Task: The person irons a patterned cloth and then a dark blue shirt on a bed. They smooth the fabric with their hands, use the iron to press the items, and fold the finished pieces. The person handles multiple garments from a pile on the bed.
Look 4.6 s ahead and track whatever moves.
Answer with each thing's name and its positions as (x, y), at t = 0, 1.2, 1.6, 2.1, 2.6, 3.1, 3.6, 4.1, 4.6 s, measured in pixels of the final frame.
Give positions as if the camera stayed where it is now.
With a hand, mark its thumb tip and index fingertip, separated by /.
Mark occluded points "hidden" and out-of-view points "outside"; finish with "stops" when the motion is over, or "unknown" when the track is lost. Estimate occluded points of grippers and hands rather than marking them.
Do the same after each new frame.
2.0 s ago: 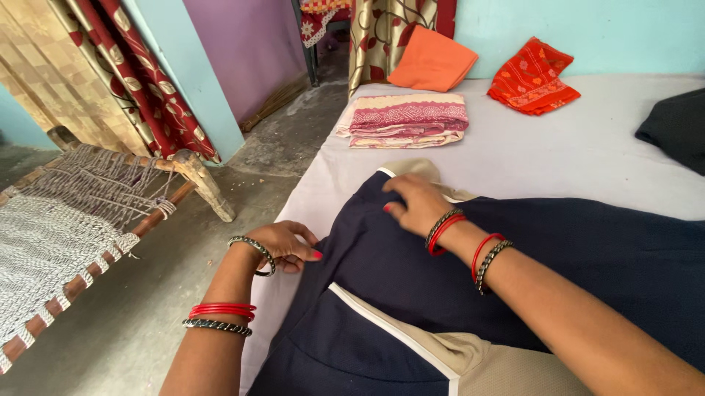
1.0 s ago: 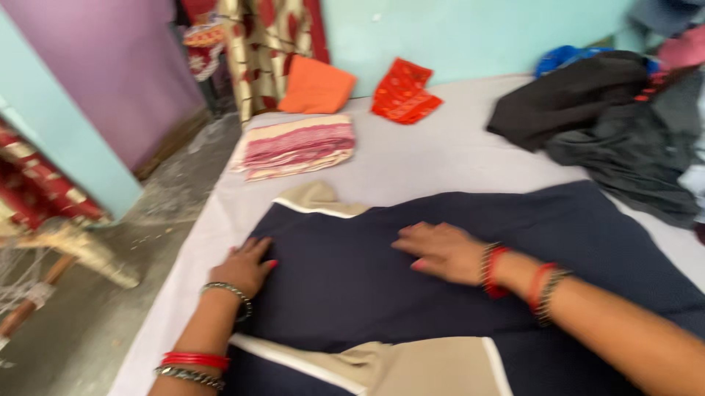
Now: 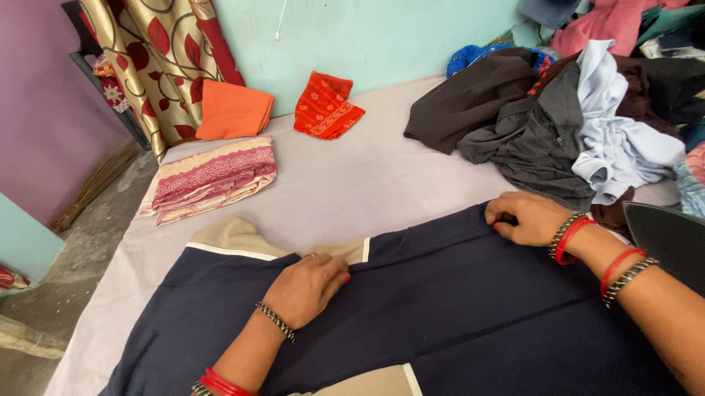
dark blue shirt with beige sleeves: (402, 319) (408, 305) (409, 307) (409, 306) (408, 305) (404, 301) stops
left hand: (346, 277)/(342, 270) (345, 228)/(341, 230) (350, 235)/(345, 235) (350, 236)/(345, 236) (350, 236)/(345, 235) (344, 226)/(340, 225) (323, 225)/(314, 231) (296, 253)/(291, 248) (287, 232)/(278, 231)
right hand: (500, 234)/(492, 222) (517, 190)/(508, 193) (503, 241)/(482, 217) (501, 251)/(492, 239) (503, 222)/(503, 214) (526, 194)/(531, 185) (494, 209)/(519, 201) (494, 213)/(516, 214) (487, 216)/(517, 207)

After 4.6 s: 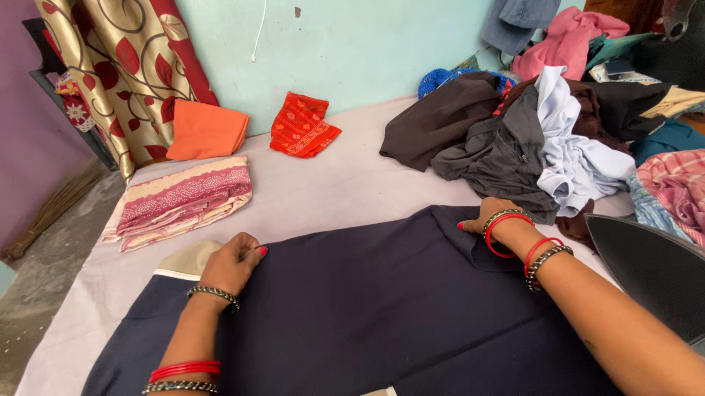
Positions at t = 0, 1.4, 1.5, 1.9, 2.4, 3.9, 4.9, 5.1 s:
dark blue shirt with beige sleeves: (383, 314) (375, 312) (373, 312) (367, 315) (358, 313) (381, 316) stops
left hand: (265, 253)/(255, 253) (255, 239)/(256, 250) (243, 242)/(241, 251) (222, 262)/(214, 261) (260, 257)/(255, 251) (336, 294)/(323, 266) (335, 292)/(322, 264) (341, 291)/(333, 261)
right hand: (461, 229)/(488, 220) (472, 191)/(472, 182) (472, 192)/(471, 185) (472, 195)/(470, 187) (446, 196)/(447, 185) (507, 222)/(521, 218) (460, 294)/(448, 259) (452, 251)/(456, 222)

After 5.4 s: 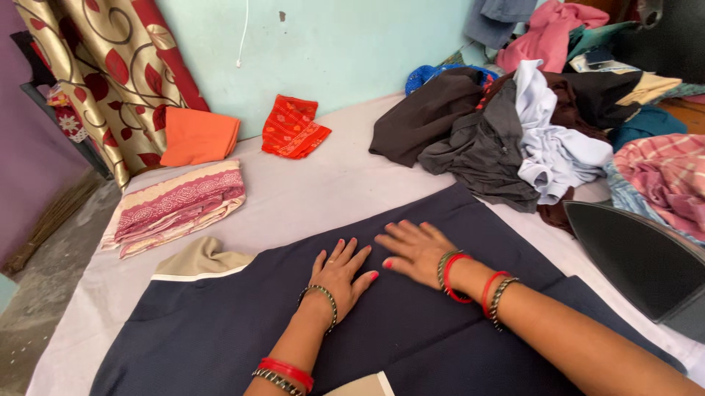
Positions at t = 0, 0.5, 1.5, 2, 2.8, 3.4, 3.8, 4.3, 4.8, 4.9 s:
dark blue shirt with beige sleeves: (369, 308) (369, 308) (366, 306) (364, 308) (369, 306) (371, 305) (369, 304) (362, 306) (355, 311) (354, 311)
left hand: (372, 274)/(363, 246) (363, 256)/(352, 232) (352, 251)/(348, 242) (355, 252)/(348, 235) (358, 251)/(346, 231) (359, 252)/(347, 231) (355, 251)/(352, 235) (324, 273)/(312, 246) (264, 269)/(267, 244) (262, 270)/(264, 251)
right hand: (392, 265)/(384, 237) (379, 261)/(372, 233) (359, 244)/(353, 231) (359, 235)/(357, 224) (437, 186)/(440, 174) (438, 232)/(452, 202) (442, 240)/(467, 212) (435, 231)/(448, 200) (291, 291)/(286, 263) (285, 291)/(280, 269)

